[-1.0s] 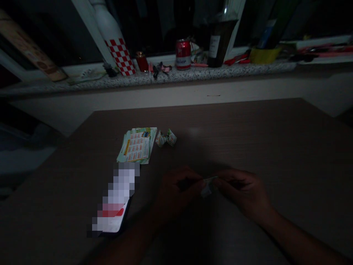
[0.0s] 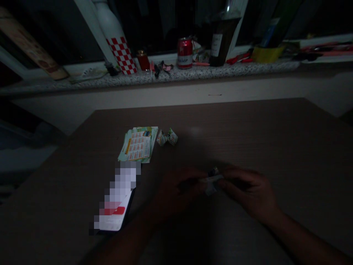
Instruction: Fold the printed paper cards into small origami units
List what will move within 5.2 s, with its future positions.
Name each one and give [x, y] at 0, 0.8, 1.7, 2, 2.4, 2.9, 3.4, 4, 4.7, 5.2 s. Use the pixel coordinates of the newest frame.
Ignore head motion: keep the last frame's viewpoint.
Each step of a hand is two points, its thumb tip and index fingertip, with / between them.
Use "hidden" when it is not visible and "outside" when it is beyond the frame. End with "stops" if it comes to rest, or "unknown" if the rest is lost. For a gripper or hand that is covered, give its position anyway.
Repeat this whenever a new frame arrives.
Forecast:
small folded printed paper card: [211, 182] [216, 189] [215, 190] [210, 193] [207, 197] [211, 216] [206, 193] [208, 188] [211, 196] [214, 203]
left hand: [207, 188]/[210, 179] [209, 191]/[202, 196] [213, 190]/[213, 193] [210, 187]/[209, 192] [208, 183]/[202, 188] [216, 196]/[211, 199] [204, 178]/[199, 185] [203, 180]/[203, 185] [204, 187]/[205, 190] [209, 192]/[211, 195]
right hand: [218, 182]/[216, 179] [222, 189]/[222, 193] [217, 192]/[218, 200] [213, 193]/[223, 202] [213, 204]/[213, 201] [219, 241]/[216, 230] [215, 200]/[213, 191] [213, 187]/[213, 187] [211, 190]/[211, 191] [213, 192]/[211, 195]

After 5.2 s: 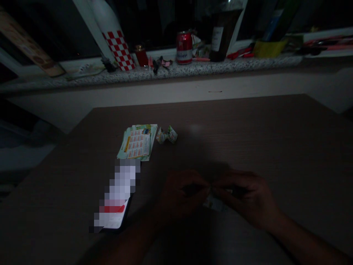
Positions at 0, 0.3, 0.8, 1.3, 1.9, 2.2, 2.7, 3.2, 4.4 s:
small folded printed paper card: [214, 200] [217, 199] [216, 190] [216, 192] [217, 194] [212, 187] [210, 191] [211, 199] hidden
left hand: [209, 190]/[212, 192] [211, 189]/[211, 190] [210, 192]/[210, 194] [215, 205]/[218, 208] [205, 193]/[205, 193] [200, 184]/[199, 186] [208, 189]/[207, 186] [209, 186]/[207, 190] [217, 201]/[219, 203]
right hand: [213, 190]/[212, 192] [214, 187]/[213, 191] [216, 191]/[215, 193] [219, 202]/[220, 206] [231, 191]/[234, 193] [221, 188]/[219, 186] [217, 188]/[215, 189] [216, 189]/[213, 190] [218, 200]/[219, 204]

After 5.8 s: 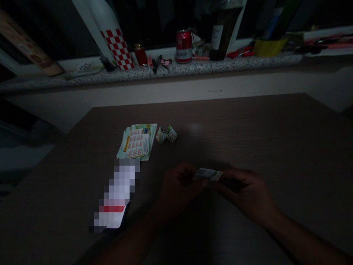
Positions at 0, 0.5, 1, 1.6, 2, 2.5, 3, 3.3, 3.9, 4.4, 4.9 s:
small folded printed paper card: [208, 176] [204, 177] [206, 189] [207, 187] [204, 181] [207, 186] [208, 183] [209, 181] [205, 182] [209, 183] [209, 189]
left hand: [208, 184]/[200, 179] [209, 185]/[209, 181] [208, 187]/[208, 188] [205, 185]/[205, 183] [206, 188]/[208, 185] [207, 190]/[211, 187] [208, 195]/[212, 187] [207, 193]/[210, 189] [189, 181]/[192, 180] [206, 185]/[207, 187] [208, 183]/[207, 186]
right hand: [213, 183]/[214, 186] [212, 184]/[203, 177] [212, 191]/[202, 179] [214, 189]/[206, 179] [218, 185]/[212, 179] [220, 189]/[214, 186] [221, 190]/[213, 191] [219, 193]/[209, 197] [222, 191]/[215, 191] [221, 187]/[219, 187] [216, 185]/[215, 189]

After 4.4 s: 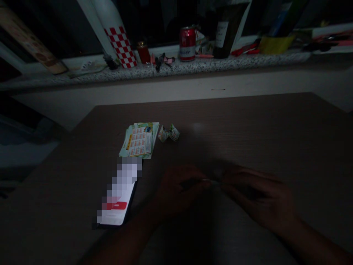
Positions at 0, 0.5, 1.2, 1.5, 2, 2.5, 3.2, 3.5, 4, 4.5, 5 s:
small folded printed paper card: [213, 183] [213, 188] [214, 189] [215, 192] [219, 193] [224, 183] [213, 175] [213, 174] [212, 176] [215, 178] [215, 180]
left hand: [210, 185]/[210, 186] [211, 183]/[211, 186] [212, 189]/[211, 192] [212, 192]/[210, 192] [214, 196]/[211, 197] [215, 184]/[216, 183] [207, 183]/[206, 168] [209, 186]/[208, 173] [206, 182]/[206, 175] [206, 180]/[207, 178] [206, 180]/[208, 183]
right hand: [224, 187]/[223, 186] [219, 185]/[219, 189] [217, 189]/[215, 192] [219, 191]/[216, 194] [222, 186]/[224, 192] [229, 173]/[231, 175] [221, 174]/[222, 172] [224, 174]/[224, 172] [223, 184]/[222, 178] [225, 180]/[223, 182] [224, 179]/[224, 184]

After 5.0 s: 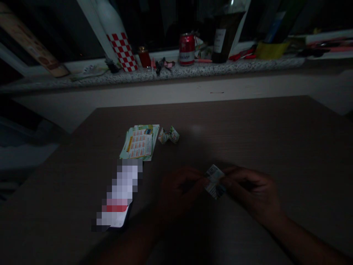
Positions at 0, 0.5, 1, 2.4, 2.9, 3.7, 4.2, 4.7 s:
small folded printed paper card: [215, 182] [216, 185] [214, 184] [210, 186] [214, 188] [216, 180] [215, 177] [214, 172]
left hand: [206, 181]/[207, 185] [207, 180]/[205, 186] [206, 179]/[201, 182] [205, 175]/[205, 183] [205, 177]/[205, 185] [204, 173]/[204, 180] [202, 171]/[203, 177] [201, 170]/[202, 175]
right hand: [223, 180]/[223, 185] [221, 179]/[231, 190] [219, 178]/[229, 188] [214, 181]/[225, 179] [222, 177]/[230, 176] [209, 186]/[208, 191] [206, 189]/[204, 191] [209, 188]/[206, 190]

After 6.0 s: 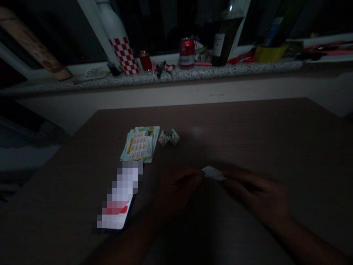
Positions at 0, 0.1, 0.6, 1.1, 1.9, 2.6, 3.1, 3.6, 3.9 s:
small folded printed paper card: [213, 174] [213, 174] [212, 175] [213, 176] [210, 181] [210, 181] [212, 182] stops
left hand: [199, 176]/[204, 175] [200, 179]/[204, 175] [203, 181]/[205, 183] [206, 180]/[203, 185] [210, 182]/[210, 178] [206, 176]/[209, 182] [210, 177]/[211, 183] [210, 178]/[212, 184] [211, 179]/[213, 185]
right hand: [225, 181]/[221, 177] [224, 183]/[221, 178] [221, 183]/[222, 184] [220, 179]/[225, 186] [216, 185]/[224, 190] [216, 186]/[222, 188] [210, 190]/[211, 198] [212, 188]/[213, 198] [213, 191]/[218, 201]

